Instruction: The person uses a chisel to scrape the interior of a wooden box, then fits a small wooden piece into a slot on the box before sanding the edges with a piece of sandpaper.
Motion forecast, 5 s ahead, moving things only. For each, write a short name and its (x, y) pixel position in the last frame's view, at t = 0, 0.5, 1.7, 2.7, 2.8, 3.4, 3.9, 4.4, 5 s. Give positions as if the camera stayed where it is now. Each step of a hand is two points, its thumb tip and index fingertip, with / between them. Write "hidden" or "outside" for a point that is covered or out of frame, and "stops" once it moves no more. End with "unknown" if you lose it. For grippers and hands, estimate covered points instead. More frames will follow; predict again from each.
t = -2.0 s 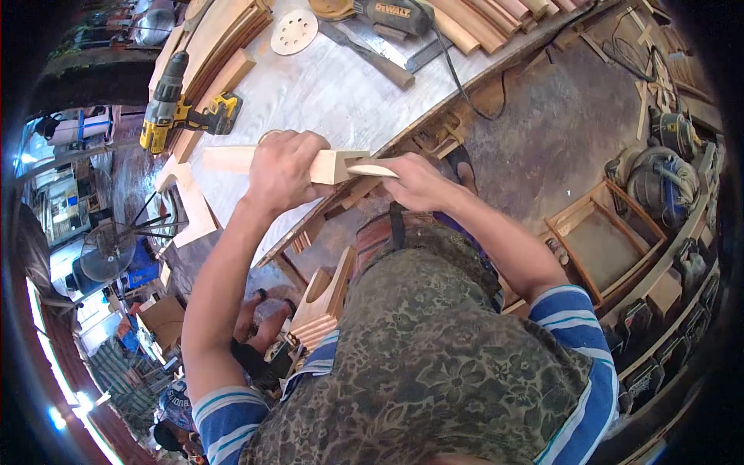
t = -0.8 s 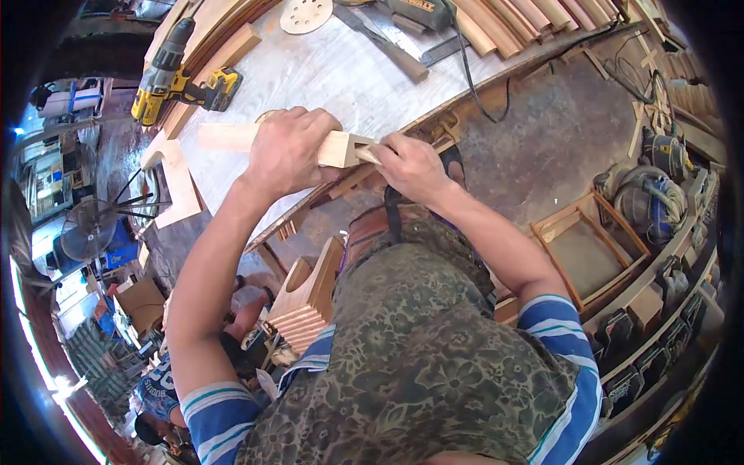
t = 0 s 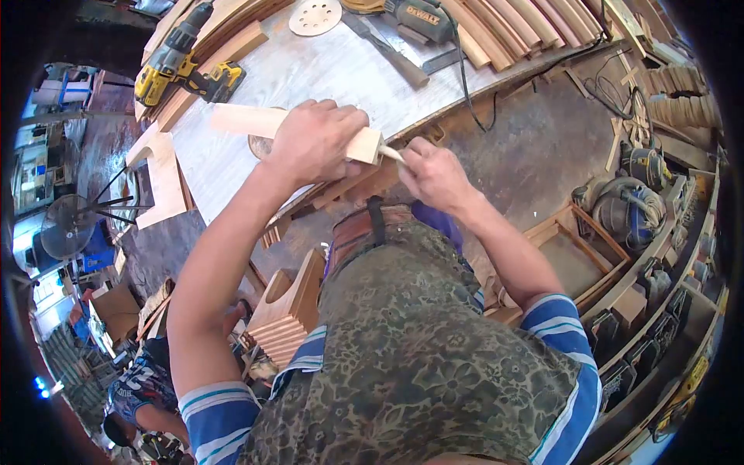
light wooden box: (300, 131) (312, 134) (307, 134) (309, 131) (310, 130) (316, 128) (317, 124) (321, 110) (317, 106)
folded sandpaper disc: (394, 155) (391, 164) (394, 155) (413, 143) (409, 142) (467, 157) (419, 140) (408, 135) (404, 119)
left hand: (351, 162)/(352, 130) (353, 165)/(356, 133) (355, 164)/(360, 131) (356, 155)/(358, 122) (359, 155)/(358, 123) (366, 153)/(362, 121) (373, 150)/(365, 114) (377, 137)/(364, 101) (375, 134)/(365, 96)
right hand: (403, 169)/(401, 158) (395, 168)/(375, 150) (385, 164)/(375, 172) (407, 146)/(390, 143) (406, 147)/(389, 143) (472, 167)/(464, 152) (427, 148)/(421, 133) (406, 140)/(403, 130) (398, 117)/(402, 107)

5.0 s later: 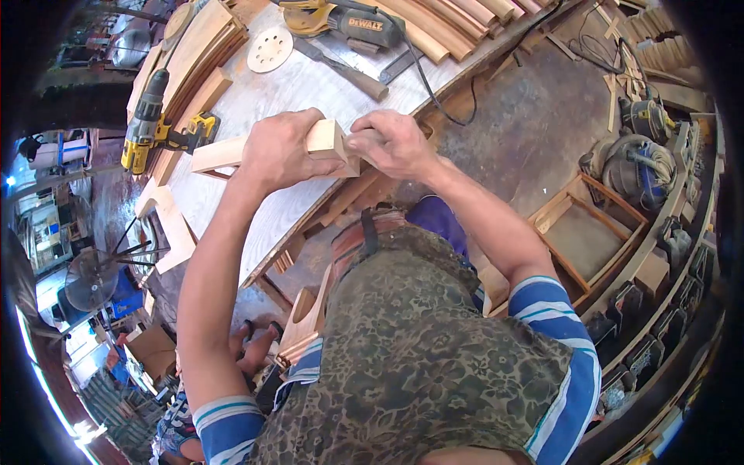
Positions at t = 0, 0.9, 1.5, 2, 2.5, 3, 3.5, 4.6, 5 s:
light wooden box: (274, 151) (271, 152) (275, 150) (271, 151) (271, 172) (283, 170) stops
folded sandpaper disc: (360, 142) (359, 143) (376, 154) (418, 142) (433, 175) (391, 156) (361, 158) (371, 157) (364, 151)
left hand: (335, 164)/(318, 129) (334, 163)/(316, 133) (338, 164)/(318, 132) (335, 158)/(315, 130) (338, 177)/(317, 149) (341, 171)/(317, 149) (339, 169)/(313, 148) stops
right hand: (354, 142)/(356, 130) (349, 141)/(362, 129) (351, 138)/(349, 132) (417, 114)/(398, 107) (423, 153)/(419, 144) (388, 155)/(376, 149) (365, 163)/(354, 157) (372, 160)/(359, 153) (364, 153)/(367, 149)

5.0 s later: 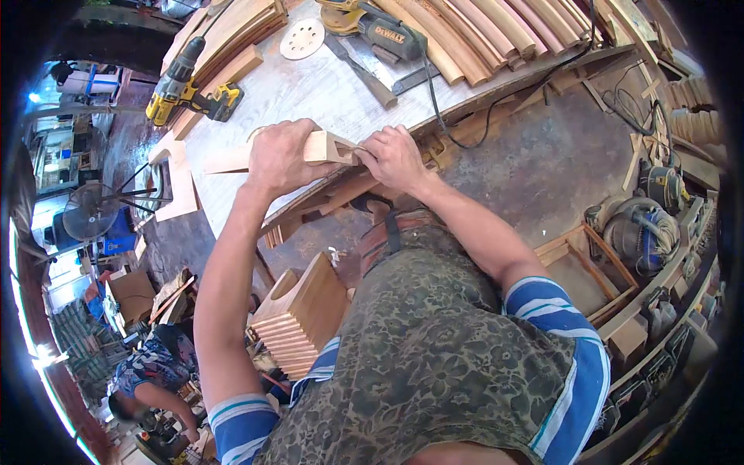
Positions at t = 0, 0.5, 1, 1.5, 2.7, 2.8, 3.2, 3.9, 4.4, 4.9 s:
folded sandpaper disc: (362, 152) (357, 147) (360, 152) (349, 147) (357, 178) (364, 182) (359, 167) (360, 165) (417, 168) (493, 178)
left hand: (333, 163)/(311, 139) (332, 164)/(312, 138) (333, 162)/(313, 139) (331, 162)/(313, 138) (333, 163)/(315, 140) (331, 162)/(315, 139) (333, 162)/(314, 138) (332, 163)/(314, 138) (309, 163)/(286, 115) (234, 167)/(226, 163)
right hand: (361, 154)/(364, 151) (359, 150)/(359, 144) (355, 148)/(359, 142) (345, 143)/(352, 139) (343, 150)/(345, 151) (344, 149)/(349, 153) (345, 148)/(344, 149) (353, 162)/(348, 161) (418, 167)/(416, 163) (501, 157)/(494, 145)

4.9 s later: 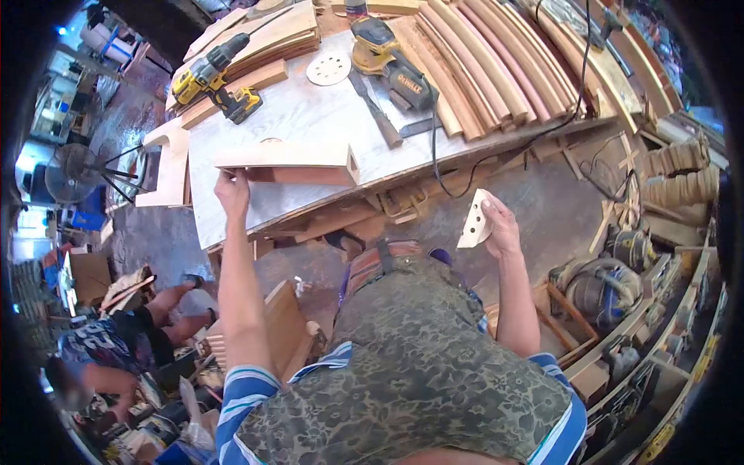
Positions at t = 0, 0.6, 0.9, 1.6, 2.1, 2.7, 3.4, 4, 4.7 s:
light wooden box: (287, 164) (285, 146) (281, 163) (276, 172) (274, 178) (271, 176) (274, 174) (276, 171) (276, 166)
folded sandpaper disc: (474, 221) (392, 194) (345, 195) (331, 183) (323, 194) (331, 187) (318, 201) (313, 198) (311, 198)
left hand: (240, 167)/(233, 161) (289, 117)/(262, 106) (307, 119)/(268, 122) (292, 131)/(291, 101) (290, 128)/(281, 96) (285, 128)/(279, 97) (286, 125)/(280, 95) (288, 124)/(280, 81) (287, 124)/(281, 83)
right hand: (484, 203)/(478, 193) (398, 198)/(391, 184) (357, 202)/(342, 190) (341, 193)/(327, 171) (334, 199)/(317, 185) (342, 195)/(326, 178) (331, 202)/(314, 187) (318, 209)/(313, 198) (315, 202)/(316, 193)

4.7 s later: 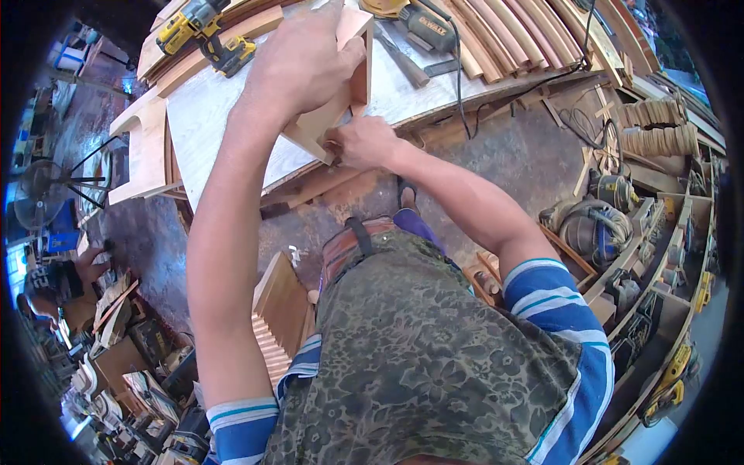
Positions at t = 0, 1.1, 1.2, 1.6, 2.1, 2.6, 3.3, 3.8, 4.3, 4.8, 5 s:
folded sandpaper disc: (335, 144) (341, 142) (335, 146) (332, 145) (339, 142) (333, 142) (356, 132) (344, 149) (341, 153) (372, 138) (377, 128)
left hand: (356, 40)/(337, 0) (354, 39)/(339, 5) (356, 40)/(341, 6) (354, 40)/(336, 3) (354, 40)/(336, 1) (355, 41)/(335, 2) (358, 40)/(342, 14) (357, 42)/(339, 6) stops
right hand: (341, 147)/(339, 138) (349, 151)/(349, 145) (347, 153)/(348, 146) (344, 148)/(339, 141) (344, 151)/(341, 146) (340, 156)/(334, 144) (367, 139)/(348, 127) (360, 148)/(338, 130) (359, 155)/(335, 139) (361, 144)/(351, 122) (364, 136)/(360, 115)

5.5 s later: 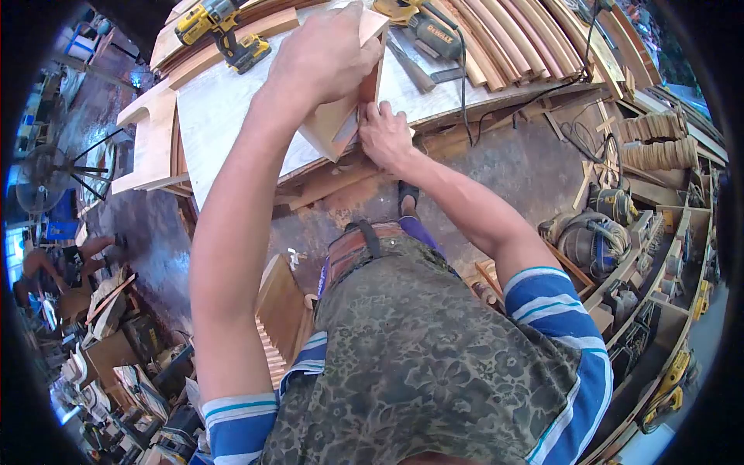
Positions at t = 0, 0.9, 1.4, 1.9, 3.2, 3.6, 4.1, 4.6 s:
folded sandpaper disc: (381, 130) (382, 134) (383, 161) (372, 132) (367, 119) (364, 122) (368, 110) (371, 122)
left hand: (370, 42)/(354, 8) (368, 35)/(352, 12) (368, 43)/(351, 21) (368, 39)/(350, 18) (354, 39)/(344, 20) (364, 37)/(345, 17) (364, 34)/(344, 18) (354, 40)/(347, 25)
right hand: (369, 136)/(366, 113) (367, 134)/(364, 118) (386, 152)/(379, 136) (376, 131)/(363, 118) (376, 120)/(355, 109) (374, 122)/(353, 111) (361, 114)/(366, 106) (363, 106)/(379, 101)

